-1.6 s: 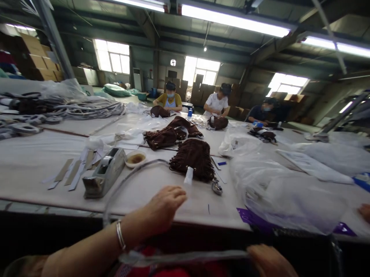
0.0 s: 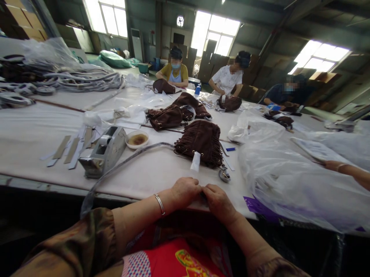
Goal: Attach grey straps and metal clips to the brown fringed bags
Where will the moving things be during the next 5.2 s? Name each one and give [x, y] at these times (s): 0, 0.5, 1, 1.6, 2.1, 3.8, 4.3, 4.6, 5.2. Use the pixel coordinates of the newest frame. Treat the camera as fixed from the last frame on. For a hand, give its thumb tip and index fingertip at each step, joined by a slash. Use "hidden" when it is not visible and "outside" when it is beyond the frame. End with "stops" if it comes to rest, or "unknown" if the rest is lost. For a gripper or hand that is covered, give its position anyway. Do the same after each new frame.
long grey strap: [88, 200] [91, 196] [95, 190] [106, 172] [106, 177] [138, 149] [148, 145] [139, 151] [156, 142]
left hand: [198, 194]/[195, 194] [201, 193]/[201, 193] [205, 192]/[202, 194] [195, 188]/[195, 188] [199, 201]/[197, 190] [194, 181]/[198, 185] [193, 180]/[194, 183] [192, 184]/[199, 185] [197, 184]/[203, 184]
right hand: [205, 192]/[201, 194] [206, 192]/[200, 188] [212, 190]/[213, 201] [204, 184]/[204, 186] [203, 184]/[202, 187] [203, 177]/[203, 177] [199, 179]/[201, 178] [203, 179]/[201, 181] [205, 179]/[205, 179]

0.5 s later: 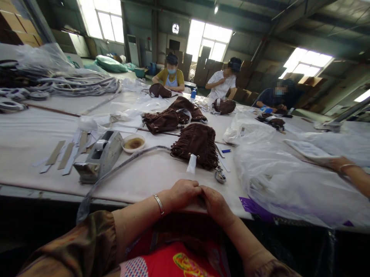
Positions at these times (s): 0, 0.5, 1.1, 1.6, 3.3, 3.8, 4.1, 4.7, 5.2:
long grey strap: [87, 202] [91, 195] [102, 177] [102, 183] [134, 153] [144, 149] [135, 155] [153, 146] [126, 178]
left hand: [197, 196]/[197, 195] [202, 194]/[198, 196] [192, 190]/[192, 190] [195, 203]/[194, 193] [191, 183]/[195, 187] [190, 183]/[191, 186] [189, 187]/[196, 187] [194, 186]/[200, 186] [188, 191]/[188, 192]
right hand: [202, 194]/[197, 190] [208, 192]/[209, 203] [200, 186]/[200, 188] [199, 186]/[199, 189] [199, 180]/[199, 180] [195, 182]/[197, 181] [200, 181]/[198, 183] [201, 181]/[201, 181] [198, 184]/[197, 185]

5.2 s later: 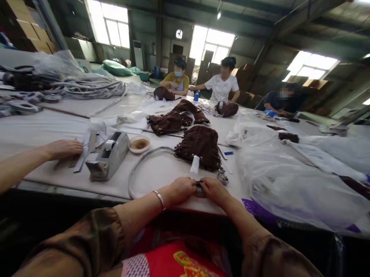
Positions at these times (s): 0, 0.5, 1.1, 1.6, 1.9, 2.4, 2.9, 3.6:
long grey strap: [133, 175] [134, 172] [137, 169] [141, 171] [145, 174] [151, 176] [184, 186] [185, 185]
left hand: [192, 190]/[191, 192] [188, 194]/[191, 192] [183, 193]/[184, 192] [181, 197]/[183, 194] [184, 192]/[185, 192] [180, 192]/[180, 191] [176, 191]/[179, 190] [181, 191]/[182, 190]
right hand: [201, 184]/[200, 185] [197, 186]/[197, 188] [192, 185]/[193, 188] [190, 185]/[191, 187] [190, 180]/[192, 182] [186, 181]/[186, 180] [186, 182]/[186, 183] [186, 179]/[187, 179]

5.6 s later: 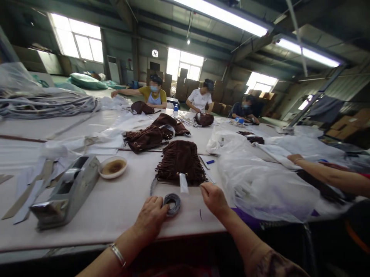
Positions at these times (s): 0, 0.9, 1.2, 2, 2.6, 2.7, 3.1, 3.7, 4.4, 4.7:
cardboard strip: [210, 177] [210, 177] [210, 177] [213, 180] [216, 182] [216, 182] [211, 183] [212, 183] [213, 166] [213, 164]
right hand: [202, 187]/[199, 189] [213, 174]/[211, 175] [211, 176]/[210, 176] [203, 168]/[199, 165] [207, 170]/[206, 169] [208, 170]/[207, 170] [210, 171]/[208, 170] [210, 171]/[214, 165] [217, 170]/[215, 164] unknown

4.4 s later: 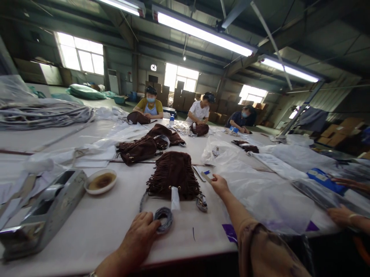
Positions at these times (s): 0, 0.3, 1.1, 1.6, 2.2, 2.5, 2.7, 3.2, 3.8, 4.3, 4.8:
long grey strap: [163, 220] [163, 220] [163, 220] [162, 215] [153, 210] [158, 215] [159, 217] [159, 218] [159, 248] [162, 244] [161, 246]
cardboard strip: [208, 178] [208, 176] [207, 170] [188, 219] [162, 220] [157, 211] [157, 215] [153, 220] [161, 239] [163, 241] [161, 243]
left hand: [155, 229]/[159, 227] [154, 230]/[159, 228] [155, 229]/[159, 228] [157, 225]/[159, 225] [147, 213]/[151, 221] [153, 221]/[153, 230] [154, 225]/[152, 232] [156, 225]/[150, 234] [157, 244]/[154, 256] [163, 255]/[160, 262] [166, 253]/[153, 265]

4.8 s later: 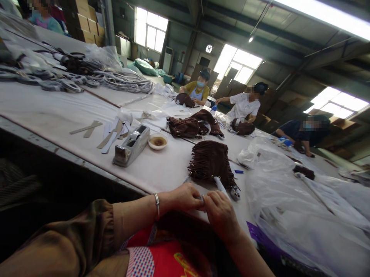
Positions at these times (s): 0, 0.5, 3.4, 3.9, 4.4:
long grey strap: [202, 200] [202, 203] [162, 174] [181, 180] [196, 184]
cardboard strip: [202, 199] [205, 202] hidden hidden [198, 191]
left hand: [206, 206]/[194, 208] [205, 212]/[199, 212] outside unknown
right hand: [205, 200]/[205, 206] [206, 201]/[204, 203] [107, 157]/[111, 160] [172, 181]/[172, 190] [198, 191]/[199, 203]

